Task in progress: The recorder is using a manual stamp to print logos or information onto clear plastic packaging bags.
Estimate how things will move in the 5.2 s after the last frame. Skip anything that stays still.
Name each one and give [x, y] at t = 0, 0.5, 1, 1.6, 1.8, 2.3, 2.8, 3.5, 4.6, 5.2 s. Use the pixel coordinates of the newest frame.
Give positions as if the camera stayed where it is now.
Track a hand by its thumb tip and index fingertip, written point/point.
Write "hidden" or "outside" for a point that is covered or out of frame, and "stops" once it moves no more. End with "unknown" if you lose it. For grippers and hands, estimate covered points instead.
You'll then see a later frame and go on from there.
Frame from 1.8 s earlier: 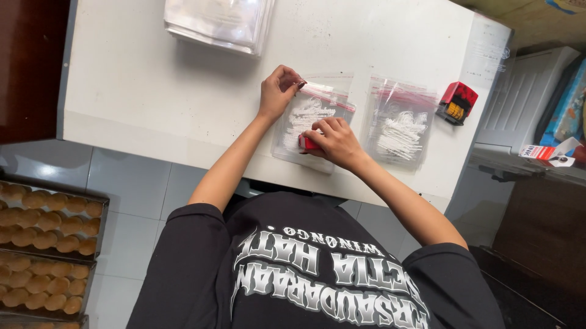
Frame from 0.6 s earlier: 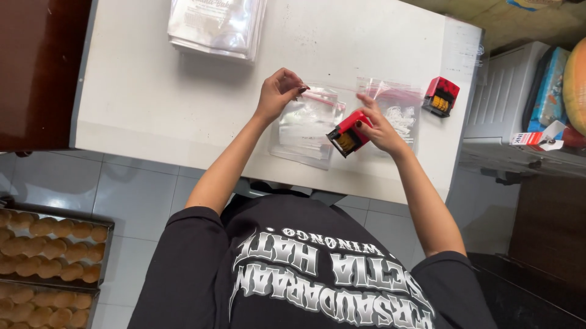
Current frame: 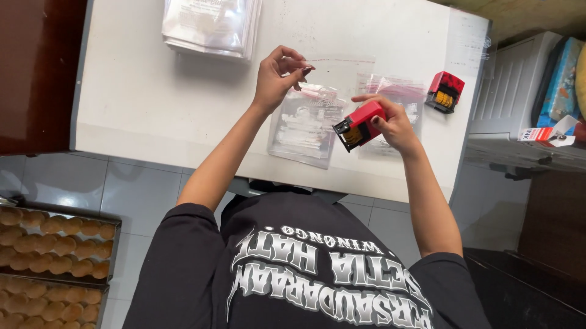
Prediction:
red self-inking stamp: [359, 126] [387, 119] [425, 122] [416, 135] [416, 132] [333, 127] [346, 123] [371, 126] [375, 121] [354, 114]
clear printed plastic bag: [334, 103] [361, 98] [398, 110] [392, 113] stops
left hand: [307, 72]/[301, 62] [332, 68]/[324, 56] [310, 77]/[315, 63] [286, 98]/[287, 90] [292, 104]/[296, 92] [294, 106]/[292, 96] [301, 108]/[291, 107] [305, 129]/[303, 121] [296, 106]/[301, 80] [296, 100]/[294, 98]
right hand: [372, 119]/[361, 110] [406, 111]/[395, 97] [438, 104]/[434, 107] [424, 115]/[427, 121] [418, 122]/[424, 115] [337, 119]/[332, 112] [348, 107]/[345, 107] [375, 122]/[359, 116] [366, 113]/[360, 114] [354, 105]/[357, 98]

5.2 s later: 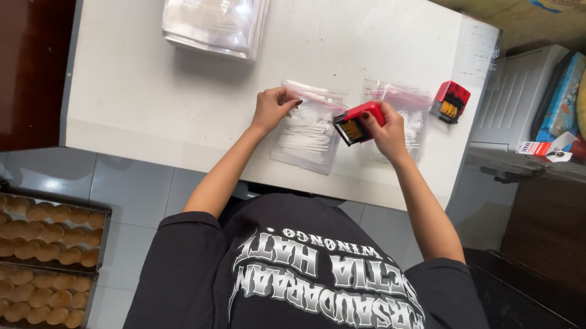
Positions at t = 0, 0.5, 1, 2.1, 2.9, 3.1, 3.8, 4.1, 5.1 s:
red self-inking stamp: [358, 123] [329, 142] [306, 151] [305, 150] [306, 145] [306, 146] [310, 146] [363, 124] [359, 134]
clear printed plastic bag: [309, 130] [311, 130] [311, 128] [311, 129] [315, 125] [315, 125] [315, 125] [310, 127] [335, 112]
left hand: [300, 106]/[298, 103] [299, 100]/[297, 98] [300, 103]/[297, 101] [301, 104]/[298, 102] [325, 146]/[300, 94] [322, 149]/[304, 99] [306, 112]/[285, 85] [297, 98]/[290, 86] [317, 93]/[309, 64]
right hand: [359, 115]/[362, 107] [327, 150]/[330, 134] [307, 156]/[306, 140] [303, 155]/[305, 140] [301, 149]/[310, 141] [301, 148]/[309, 140] [311, 151]/[317, 136] [370, 123]/[369, 111] [369, 123]/[363, 114]

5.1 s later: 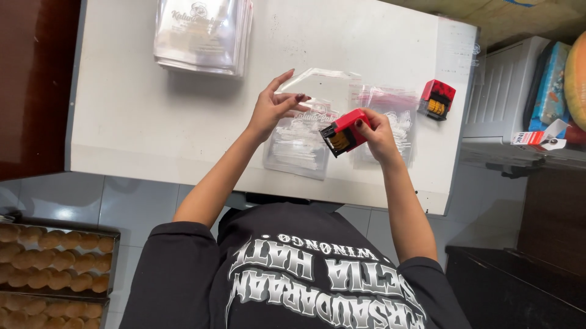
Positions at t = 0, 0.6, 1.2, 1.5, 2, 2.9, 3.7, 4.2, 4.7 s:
red self-inking stamp: [345, 133] [355, 129] [408, 141] [405, 142] [352, 156] [335, 135] [302, 154] stops
clear printed plastic bag: [320, 114] [329, 113] [388, 122] stops
left hand: [300, 97]/[291, 71] [312, 108]/[293, 66] [285, 108]/[277, 89] [292, 113]/[290, 96] [298, 117]/[289, 86] [287, 108]/[288, 103] stops
right hand: [353, 122]/[347, 114] [368, 111]/[358, 111] [415, 120]/[414, 123] [408, 123]/[413, 126] [359, 146]/[344, 142] [334, 137]/[339, 126] [302, 159]/[302, 144] stops

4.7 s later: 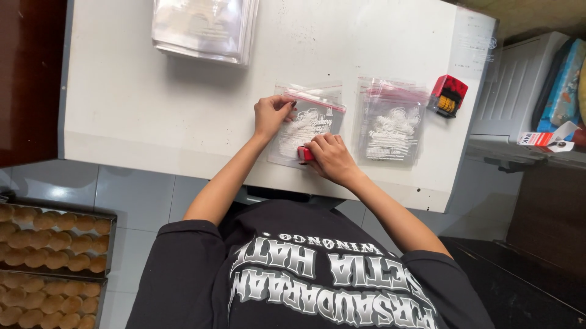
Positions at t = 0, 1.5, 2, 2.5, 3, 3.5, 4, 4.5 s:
red self-inking stamp: [307, 154] [355, 154] [360, 142] [362, 139] [380, 127] [420, 138] [422, 139] [367, 154]
clear printed plastic bag: [307, 128] [318, 129] [327, 125] [334, 123] [360, 107] [395, 119] [392, 124] [392, 124]
left hand: [291, 106]/[293, 101] [304, 101]/[307, 96] [305, 99]/[305, 94] [306, 98]/[307, 93] [318, 101]/[311, 78] [291, 106]/[291, 88] [291, 111]/[289, 92] [299, 123]/[302, 110]
right hand: [305, 158]/[308, 145] [366, 145]/[351, 139] [378, 125]/[362, 123] [378, 120]/[367, 120] [400, 110]/[394, 112] [435, 117]/[430, 124] [437, 119]/[433, 129] [370, 146]/[366, 139]

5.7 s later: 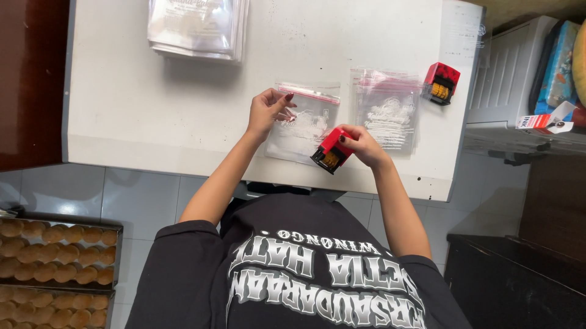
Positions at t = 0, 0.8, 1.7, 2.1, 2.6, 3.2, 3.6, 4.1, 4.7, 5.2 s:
red self-inking stamp: [332, 150] [333, 149] [344, 145] [305, 154] [300, 155] [303, 154] [349, 124] [300, 156] [299, 155] hidden
left hand: [291, 94]/[286, 100] [295, 117]/[298, 109] [285, 100]/[284, 91] [285, 100]/[283, 90] [285, 100]/[283, 90] [285, 99]/[284, 90] [287, 100]/[285, 90] [286, 99]/[284, 90] [287, 100]/[285, 91] [339, 141]/[326, 104]
right hand: [340, 136]/[333, 137] [339, 135]/[330, 132] [342, 150]/[346, 136] [305, 162]/[304, 147] [299, 162]/[298, 147] [303, 159]/[303, 143] [345, 127]/[353, 113] [297, 163]/[296, 147] [296, 162]/[297, 145] [302, 159]/[303, 149]

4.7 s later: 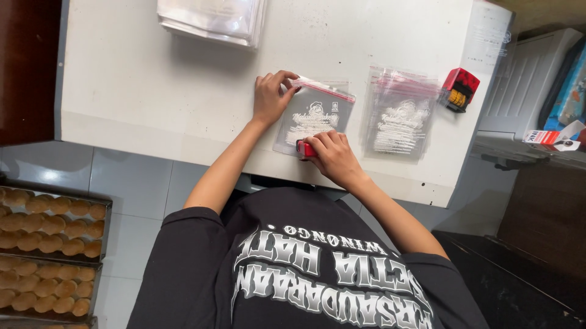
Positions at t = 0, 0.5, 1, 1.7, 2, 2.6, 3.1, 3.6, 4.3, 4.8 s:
red self-inking stamp: [307, 149] hidden hidden hidden [357, 139] [370, 143] [367, 154] [382, 126] [425, 132] [381, 146]
clear printed plastic bag: [313, 119] [317, 121] [317, 121] [317, 121] [317, 127] [315, 125] [330, 108] [368, 90] [409, 111] [404, 109]
left hand: [297, 89]/[297, 79] [351, 138]/[340, 99] [345, 136]/[340, 101] [331, 132]/[332, 100] [291, 91]/[276, 91] [282, 93]/[267, 64] [292, 73]/[299, 66] [326, 70]/[321, 47] [300, 108]/[298, 86] [298, 110]/[297, 88]
right hand: [304, 156]/[306, 138] [308, 152]/[310, 142] [307, 155]/[310, 142] [309, 159]/[313, 143] [361, 139]/[364, 128] [383, 142]/[379, 132] [381, 143]/[363, 135] [390, 110]/[384, 101] [429, 111]/[431, 115] [383, 151]/[392, 139]

